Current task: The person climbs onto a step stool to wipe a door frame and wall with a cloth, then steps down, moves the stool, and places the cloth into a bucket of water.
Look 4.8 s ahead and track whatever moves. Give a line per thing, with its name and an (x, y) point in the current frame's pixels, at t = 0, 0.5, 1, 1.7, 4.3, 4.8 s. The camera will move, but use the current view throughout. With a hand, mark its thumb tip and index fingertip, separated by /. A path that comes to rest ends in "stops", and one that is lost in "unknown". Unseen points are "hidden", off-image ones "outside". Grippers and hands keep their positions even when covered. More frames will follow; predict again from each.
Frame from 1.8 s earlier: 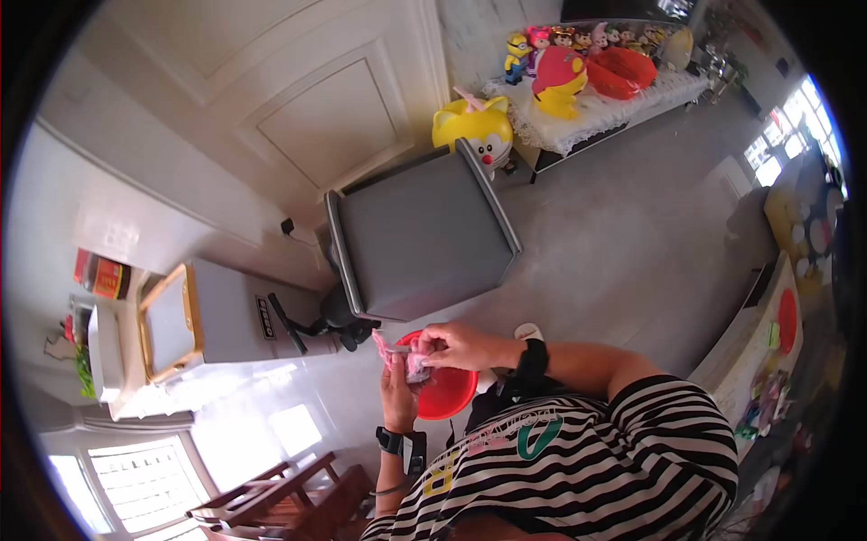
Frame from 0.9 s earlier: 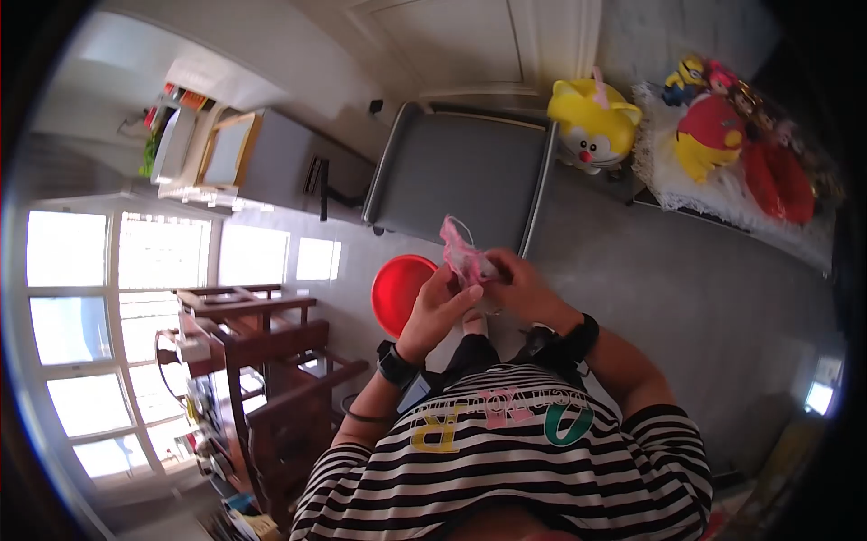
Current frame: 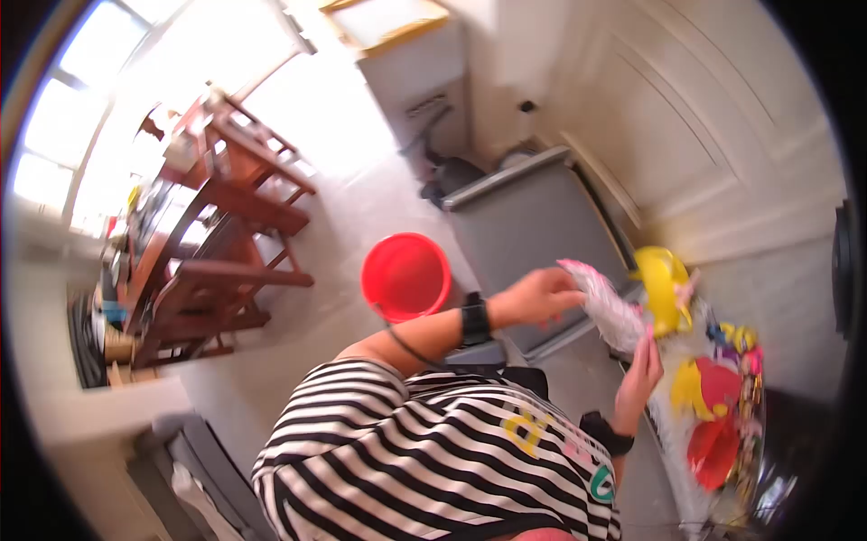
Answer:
white cloth with pink trim: (610, 308) (651, 305) (644, 349) (558, 314) hidden (473, 100)
left hand: (582, 296)/(575, 291) (631, 338)/(643, 320) (646, 334)/(650, 316) (538, 313)/(539, 285) unknown
right hand: (644, 337)/(643, 324) (651, 344)/(647, 318) (695, 290)/(686, 263) unknown

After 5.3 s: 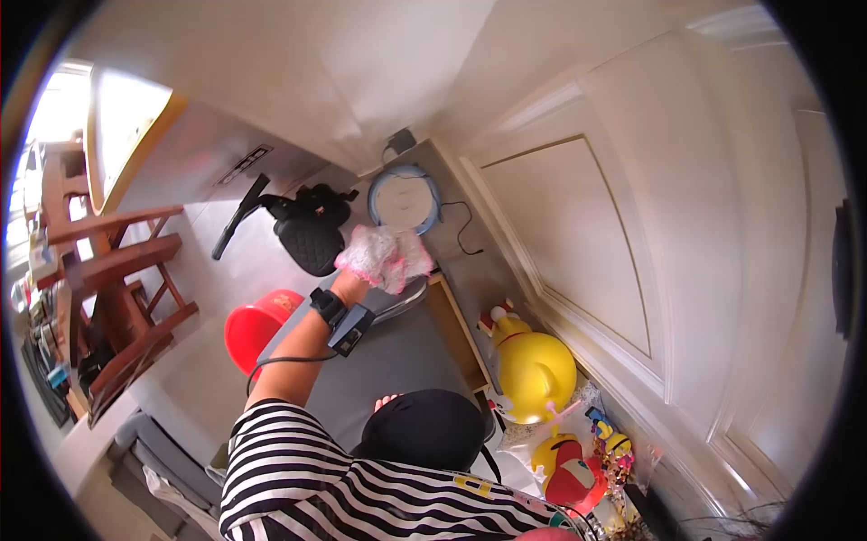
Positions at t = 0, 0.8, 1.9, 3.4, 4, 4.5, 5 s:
white cloth with pink trim: (295, 298) (364, 297) hidden hidden hidden hidden hidden

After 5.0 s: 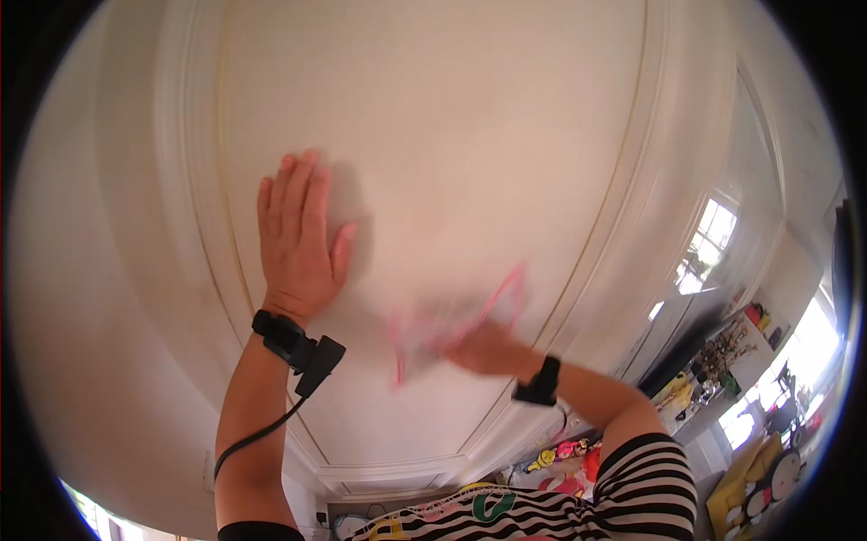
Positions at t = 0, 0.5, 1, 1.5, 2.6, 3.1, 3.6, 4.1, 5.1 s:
white cloth with pink trim: (454, 322) (521, 249) (583, 174) (637, 283) (688, 66) (706, 184) (587, 391) (539, 395) (372, 387)

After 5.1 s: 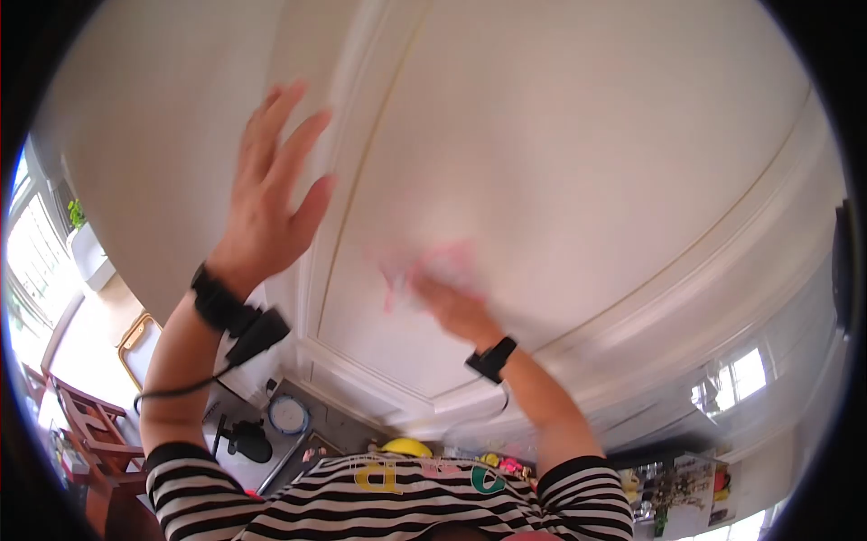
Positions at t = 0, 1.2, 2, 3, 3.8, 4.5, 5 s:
white cloth with pink trim: (431, 275) hidden outside hidden hidden outside hidden
left hand: (317, 173)/(325, 114) (123, 181)/(68, 146) (119, 178)/(66, 147) (165, 147)/(116, 96) (149, 148)/(89, 113) (139, 165)/(77, 124) (147, 169)/(84, 127)

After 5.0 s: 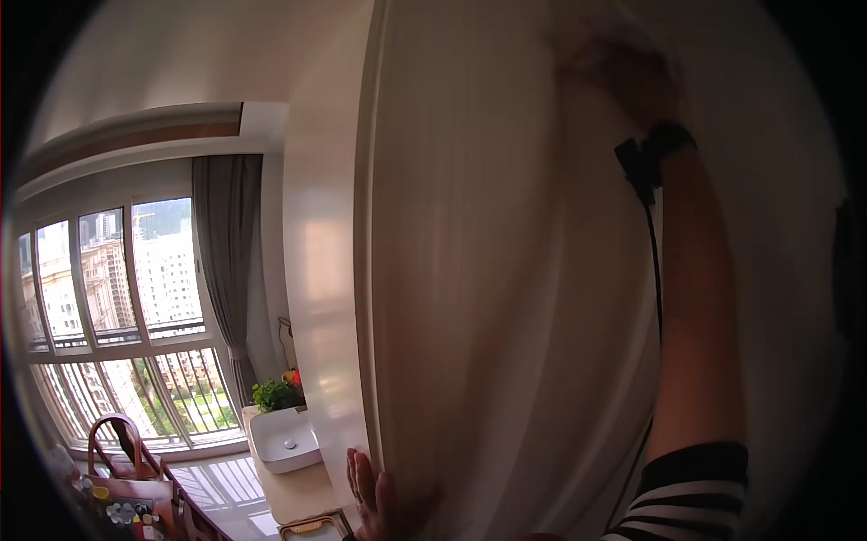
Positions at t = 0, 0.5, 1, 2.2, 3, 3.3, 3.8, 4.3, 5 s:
white cloth with pink trim: (620, 57) (587, 110) (552, 72) (471, 432) (529, 376) (487, 497) (502, 463) (459, 416) (443, 347)
left hand: (438, 493)/(383, 469) (437, 493)/(382, 471) (439, 491)/(385, 464) (433, 491)/(379, 461) (439, 488)/(383, 461) (437, 489)/(384, 457) (417, 502)/(367, 463) (427, 523)/(383, 461) (424, 526)/(384, 461)
right hand: (617, 63)/(617, 46) (567, 125)/(570, 104) (525, 85)/(529, 72) (412, 434)/(404, 396) (511, 383)/(531, 350) (486, 473)/(507, 458) (444, 473)/(459, 446) (416, 454)/(416, 418) (429, 386)/(426, 335)

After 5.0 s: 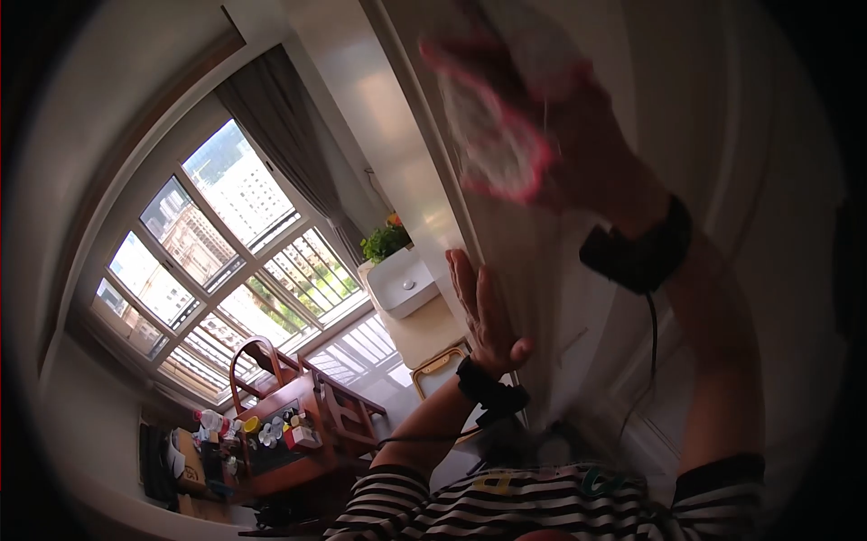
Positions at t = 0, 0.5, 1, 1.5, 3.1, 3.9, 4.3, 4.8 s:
white cloth with pink trim: (508, 101) outside (516, 150) outside (606, 242) (590, 214) (599, 306) (824, 193)
left hand: (532, 337)/(479, 261) (533, 296)/(488, 263) (537, 331)/(479, 262) (546, 310)/(488, 264) (538, 321)/(476, 265) (537, 315)/(468, 265) (545, 313)/(484, 269) (516, 296)/(462, 265)

